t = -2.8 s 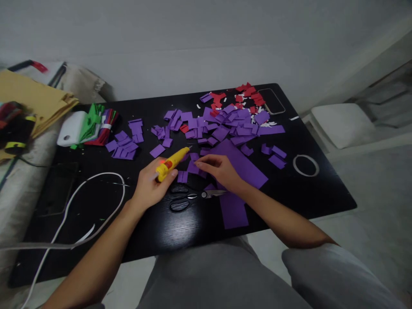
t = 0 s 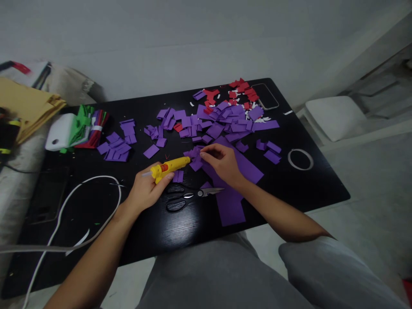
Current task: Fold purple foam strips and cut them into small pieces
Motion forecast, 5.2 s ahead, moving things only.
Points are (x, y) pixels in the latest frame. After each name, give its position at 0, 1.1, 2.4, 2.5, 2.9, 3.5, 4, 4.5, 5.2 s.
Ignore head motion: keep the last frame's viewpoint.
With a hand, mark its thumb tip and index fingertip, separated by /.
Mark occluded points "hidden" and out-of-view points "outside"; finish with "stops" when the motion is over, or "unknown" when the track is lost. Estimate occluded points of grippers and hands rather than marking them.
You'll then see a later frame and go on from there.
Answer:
yellow hot glue gun: (169, 167) (169, 169) (158, 160) (162, 161) (163, 158) (157, 161) stops
folded purple foam piece: (196, 157) (196, 157) (196, 156) (196, 156) (194, 157) (191, 160) (194, 173) stops
left hand: (171, 174)/(170, 175) (172, 177)/(169, 179) (155, 170)/(154, 159) (155, 170)/(157, 160) (167, 175)/(171, 163) (179, 181)/(182, 171) (184, 184)/(185, 171) (186, 185)/(189, 173) (186, 184)/(189, 173)
right hand: (201, 153)/(201, 153) (199, 158)/(197, 152) (201, 155)/(200, 151) (201, 155)/(200, 151) (199, 158)/(199, 153) (196, 163)/(197, 157) (190, 173)/(191, 166) (190, 174)/(190, 169) (188, 176)/(190, 169)

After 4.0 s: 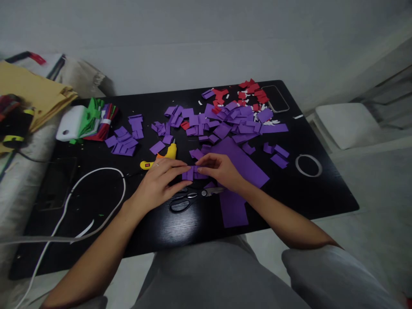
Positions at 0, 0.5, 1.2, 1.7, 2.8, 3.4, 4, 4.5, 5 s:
left hand: (189, 182)/(191, 169) (191, 183)/(194, 171) (190, 182)/(194, 172) (189, 175)/(187, 163) stops

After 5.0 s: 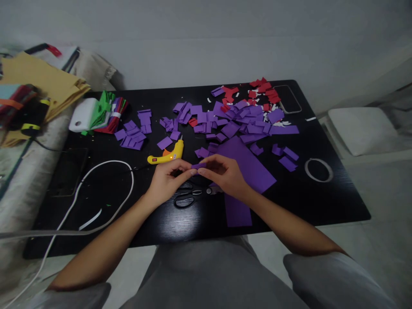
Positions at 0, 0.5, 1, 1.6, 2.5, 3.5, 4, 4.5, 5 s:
folded purple foam piece: (200, 168) (199, 173) (200, 173) (202, 167) (198, 172) (201, 168) (210, 153) (208, 152) (206, 156)
folded purple foam piece: (195, 168) (196, 175) (196, 176) (200, 175) (195, 176) (192, 170) (206, 155) (204, 154) (202, 156)
left hand: (197, 171)/(192, 172) (197, 171)/(193, 175) (198, 172)/(193, 173) (190, 164)/(191, 162) (196, 171)/(194, 172) (196, 171)/(194, 168) (165, 165)/(171, 151) (169, 162)/(171, 152) (174, 168)/(174, 154)
right hand: (198, 171)/(200, 167) (198, 170)/(199, 167) (197, 170)/(199, 166) (201, 164)/(204, 160) (194, 176)/(198, 171) (196, 174)/(200, 166) (211, 153)/(216, 149) (212, 153)/(215, 146) (210, 155)/(212, 149)

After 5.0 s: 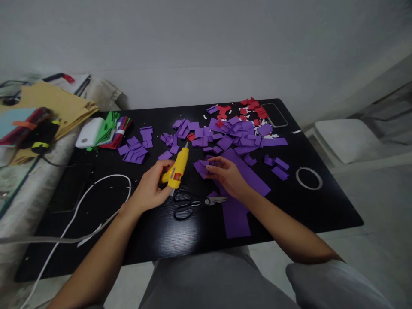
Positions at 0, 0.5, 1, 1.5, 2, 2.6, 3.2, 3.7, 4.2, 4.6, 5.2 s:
yellow hot glue gun: (178, 168) (179, 175) (181, 173) (184, 174) (183, 173) (185, 175) (184, 175) (182, 174) (183, 176) (179, 167) (186, 162)
folded purple foam piece: (204, 168) (205, 168) (205, 169) (206, 169) (206, 168) (207, 167) (207, 164) (207, 164) (208, 164) (217, 154) (210, 159)
folded purple foam piece: (200, 168) (203, 171) (203, 171) (204, 171) (204, 170) (205, 169) (205, 166) (204, 166) (205, 165) (214, 156) (208, 160)
left hand: (174, 180)/(174, 167) (178, 181)/(177, 181) (180, 178)/(174, 182) (182, 180)/(177, 185) (181, 179)/(177, 183) (183, 182)/(179, 184) (182, 181)/(177, 182) (180, 180)/(177, 180) (182, 183)/(181, 178) (175, 174)/(176, 164) (149, 159)/(150, 154)
right hand: (207, 167)/(209, 161) (206, 168)/(210, 163) (205, 170)/(210, 164) (204, 171)/(207, 163) (206, 168)/(206, 161) (209, 164)/(209, 158) (212, 162)/(212, 156) (212, 161)/(212, 155) (214, 160)/(214, 154) (224, 154)/(225, 148) (216, 159)/(218, 152)

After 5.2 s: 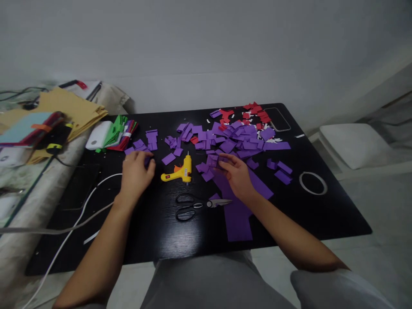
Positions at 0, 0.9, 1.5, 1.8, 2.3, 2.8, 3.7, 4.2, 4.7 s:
folded purple foam piece: (213, 161) (208, 167) (205, 172) (207, 175) stops
folded purple foam piece: (210, 163) (205, 169) (203, 174) (205, 178) stops
folded purple foam piece: (153, 145) (159, 149) (196, 175) stops
left hand: (154, 160)/(155, 156) (161, 151)/(155, 148) (192, 182)/(197, 170) (194, 184)/(198, 171) (195, 185)/(198, 173) (195, 185)/(200, 173) (198, 183)/(194, 183) (199, 183)/(194, 184) (198, 183)/(195, 180)
right hand: (219, 161)/(221, 155) (213, 167)/(213, 161) (206, 176)/(205, 168) (204, 178)/(204, 170) (203, 180)/(203, 171) (201, 182)/(202, 171) (200, 183)/(203, 174) stops

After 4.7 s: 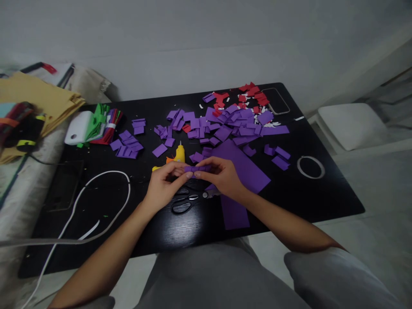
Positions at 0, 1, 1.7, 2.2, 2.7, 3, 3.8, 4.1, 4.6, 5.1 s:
folded purple foam piece: (201, 169) (201, 170) (192, 159) (190, 161) (196, 174) stops
folded purple foam piece: (198, 170) (198, 172) (192, 165) (191, 166) (192, 175) stops
folded purple foam piece: (190, 169) (193, 175) (192, 171) (192, 174) (185, 174) (185, 174) (185, 174) (184, 176) (187, 177) (185, 183)
right hand: (193, 175)/(196, 167) (191, 182)/(194, 168) (194, 174)/(199, 163) (195, 172)/(197, 165) (194, 175)/(193, 170) (193, 175)/(195, 170) (192, 176)/(196, 170) (192, 177)/(195, 171) (191, 180)/(195, 172) (189, 180)/(193, 177)

